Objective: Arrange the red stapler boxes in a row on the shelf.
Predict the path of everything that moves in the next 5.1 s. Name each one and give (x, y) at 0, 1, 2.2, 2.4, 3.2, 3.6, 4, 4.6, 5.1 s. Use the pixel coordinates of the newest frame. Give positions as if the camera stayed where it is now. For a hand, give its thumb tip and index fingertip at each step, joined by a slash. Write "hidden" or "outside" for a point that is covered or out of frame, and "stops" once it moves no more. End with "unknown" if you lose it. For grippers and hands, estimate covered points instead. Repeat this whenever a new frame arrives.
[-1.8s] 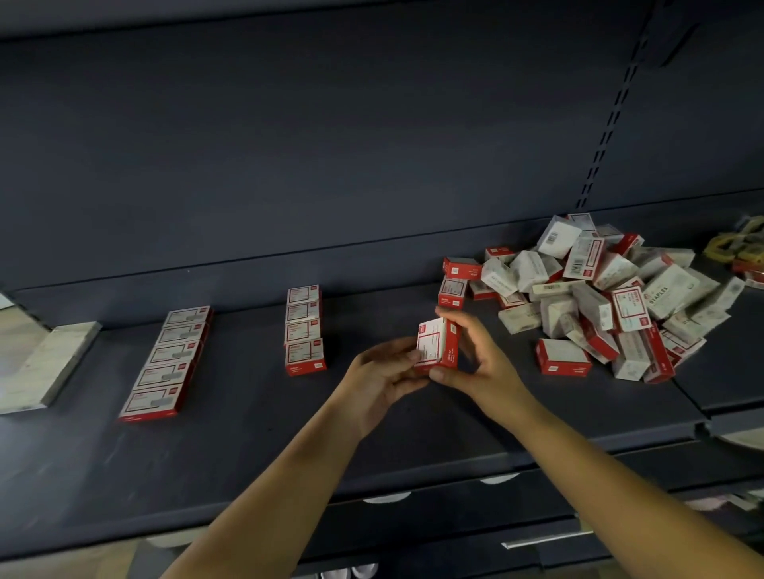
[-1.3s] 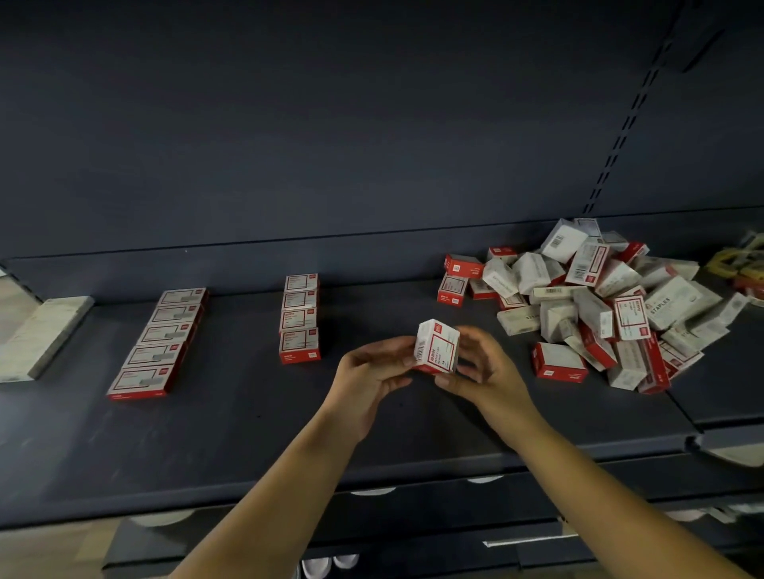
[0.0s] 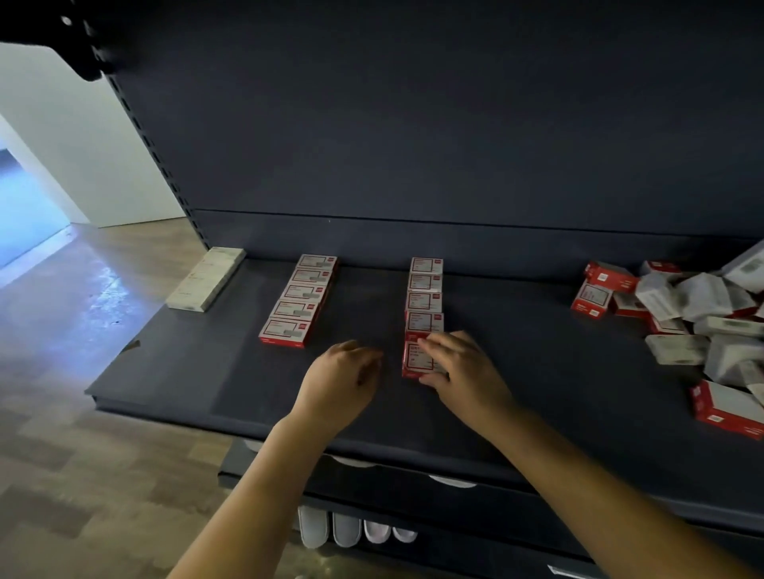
red stapler box: (728, 409) (728, 409) (728, 409) (728, 409) (708, 407) (698, 406) (622, 374) (555, 369) (504, 380)
left hand: (376, 363)/(386, 346) (399, 358)/(406, 357) (409, 336)/(416, 314) (436, 355)/(442, 336) (652, 398)/(664, 381) (621, 390)/(628, 376) (589, 373)/(593, 366) (539, 383)/(535, 361) (492, 389)/(490, 367)
right hand: (418, 370)/(417, 329) (420, 364)/(426, 330) (420, 356)/(416, 328) (455, 355)/(451, 326) (684, 413)/(668, 370) (700, 404)/(673, 378) (612, 393)/(614, 335) (549, 394)/(571, 349) (495, 405)/(505, 358)

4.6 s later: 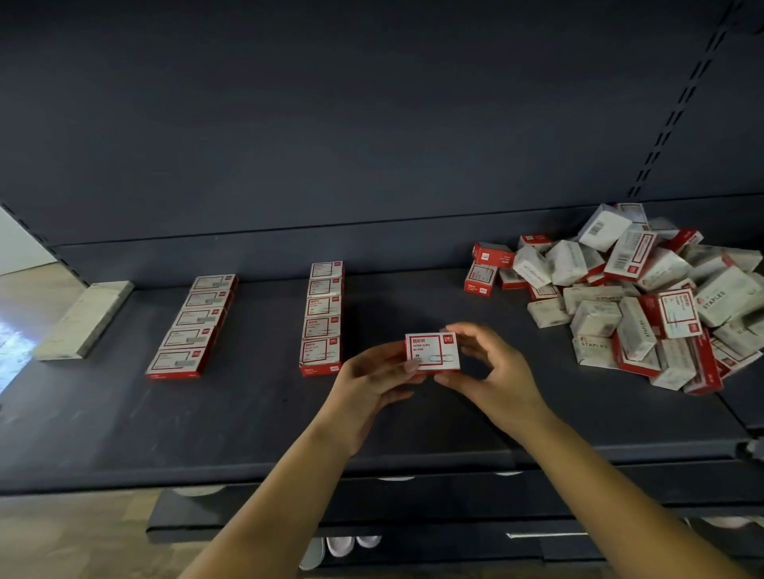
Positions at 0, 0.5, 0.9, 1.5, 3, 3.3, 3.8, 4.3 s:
red stapler box: (432, 351) (390, 371) (316, 394) (316, 381) stops
red stapler box: (493, 254) (493, 254) (493, 254) (493, 254) (493, 254) (483, 251) (473, 252) (482, 266)
left hand: (417, 367)/(419, 346) (375, 382)/(378, 360) (280, 390)/(289, 379) (301, 393)/(301, 389) (456, 321)/(456, 305) (429, 296)/(431, 299) (445, 286)/(444, 281) (446, 320)/(450, 307)
right hand: (434, 375)/(443, 329) (390, 396)/(393, 349) (320, 423)/(325, 373) (320, 412)/(321, 369) (476, 326)/(471, 303) (480, 248)/(484, 245) (474, 259)/(484, 240) (495, 247)/(495, 240)

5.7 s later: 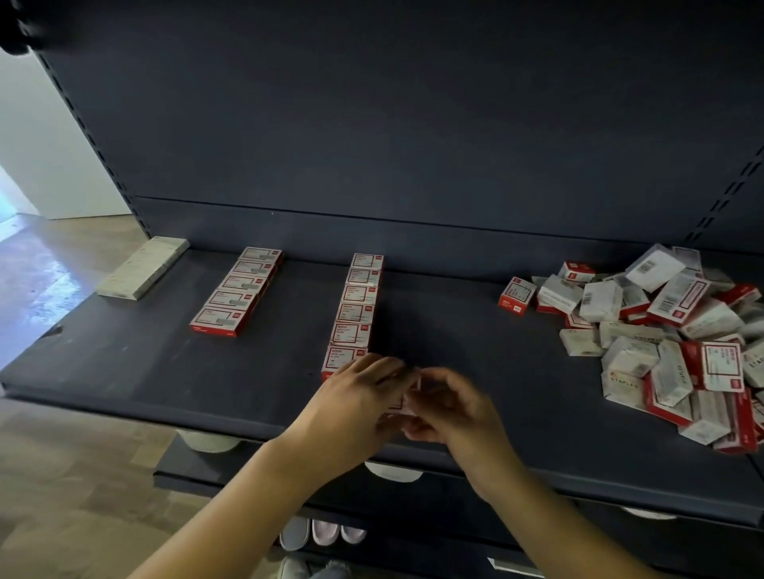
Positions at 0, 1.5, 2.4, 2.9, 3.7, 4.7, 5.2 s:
red stapler box: (406, 400) (350, 395) hidden hidden (340, 392) stops
red stapler box: (517, 295) (517, 295) (514, 293) (513, 301) (464, 283) (395, 268) (396, 267)
left hand: (405, 422)/(417, 373) (344, 420)/(361, 392) (456, 315)/(466, 305) (459, 318)/(467, 309) (414, 302)/(421, 283) (363, 270)/(369, 268) (380, 281)/(374, 267)
right hand: (405, 394)/(407, 377) (403, 397)/(395, 387) (513, 303)/(510, 255) (522, 305)/(498, 282) (456, 306)/(463, 265) (409, 267)/(403, 263) (402, 286)/(400, 259)

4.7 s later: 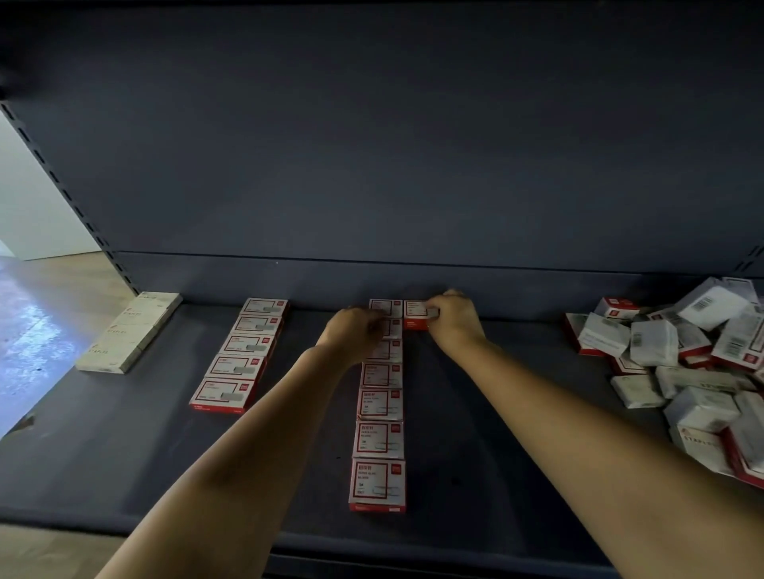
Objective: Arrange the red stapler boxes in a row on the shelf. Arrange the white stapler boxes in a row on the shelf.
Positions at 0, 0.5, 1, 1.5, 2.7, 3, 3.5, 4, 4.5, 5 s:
white stapler box: (701, 409) (701, 409) (701, 409) hidden (637, 389) (575, 375) (481, 329) (360, 318) (247, 336) (213, 329)
left hand: (383, 321)/(387, 315) (403, 332)/(394, 314) (505, 374)/(500, 348) (602, 415)/(597, 372) (606, 399)/(593, 373) (564, 382)/(558, 370) (474, 339)/(468, 340) (338, 331)/(350, 319) (247, 308)/(256, 303) (210, 328)/(223, 317)
right hand: (433, 312)/(424, 307) (429, 336)/(422, 304) (528, 374)/(514, 349) (658, 414)/(648, 383) (650, 383)/(646, 348) (589, 369)/(606, 352) (476, 319)/(456, 327) (390, 294)/(347, 304) (251, 317)/(250, 319) (210, 330)/(221, 324)

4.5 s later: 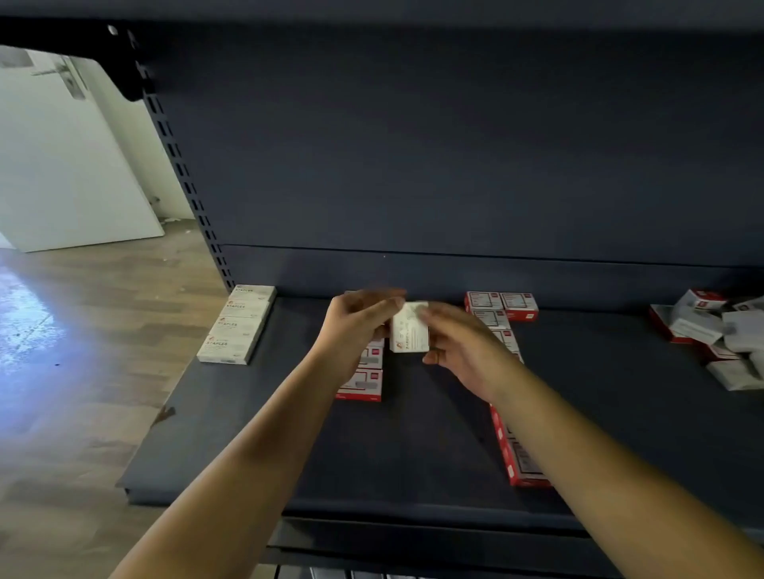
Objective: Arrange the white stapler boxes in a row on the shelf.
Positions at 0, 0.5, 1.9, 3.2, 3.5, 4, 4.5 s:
white stapler box: (409, 327) (371, 321) (592, 315) stops
left hand: (400, 301)/(406, 295) (360, 319)/(365, 310) (547, 316)/(543, 288) (482, 366)/(481, 341) (491, 387)/(491, 358) (505, 428)/(509, 386) (498, 433)/(502, 392)
right hand: (417, 309)/(402, 311) (366, 321)/(365, 316) (607, 319)/(601, 312) (579, 366)/(565, 349) (547, 384)/(527, 355) (540, 446)/(527, 379) (535, 447)/(522, 379)

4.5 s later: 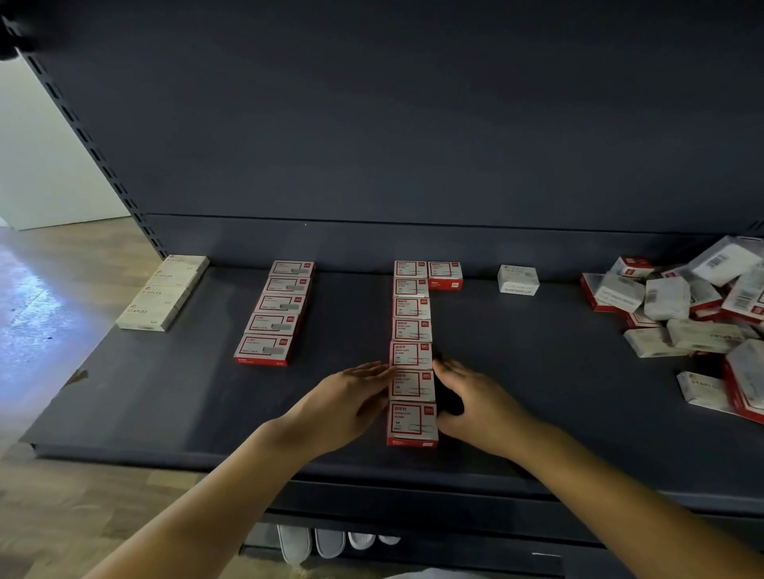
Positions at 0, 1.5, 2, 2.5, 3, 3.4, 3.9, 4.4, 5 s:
white stapler box: (667, 297) (667, 297) (667, 297) (660, 299) (648, 283) (598, 309) (591, 319) (591, 331) (569, 337)
left hand: (389, 395)/(400, 357) (393, 320)/(395, 296) (514, 328)/(520, 295) (637, 339)/(642, 316) (632, 329)/(631, 301) (598, 322)/(588, 300) (582, 336)/(576, 284) (590, 333)/(566, 315) (573, 326)/(568, 284)
right hand: (422, 409)/(423, 344) (431, 338)/(424, 303) (527, 338)/(515, 305) (669, 313)/(670, 264) (644, 301)/(671, 255) (584, 335)/(627, 277) (621, 296)/(593, 318) (616, 339)/(613, 303) (619, 320)/(604, 302)

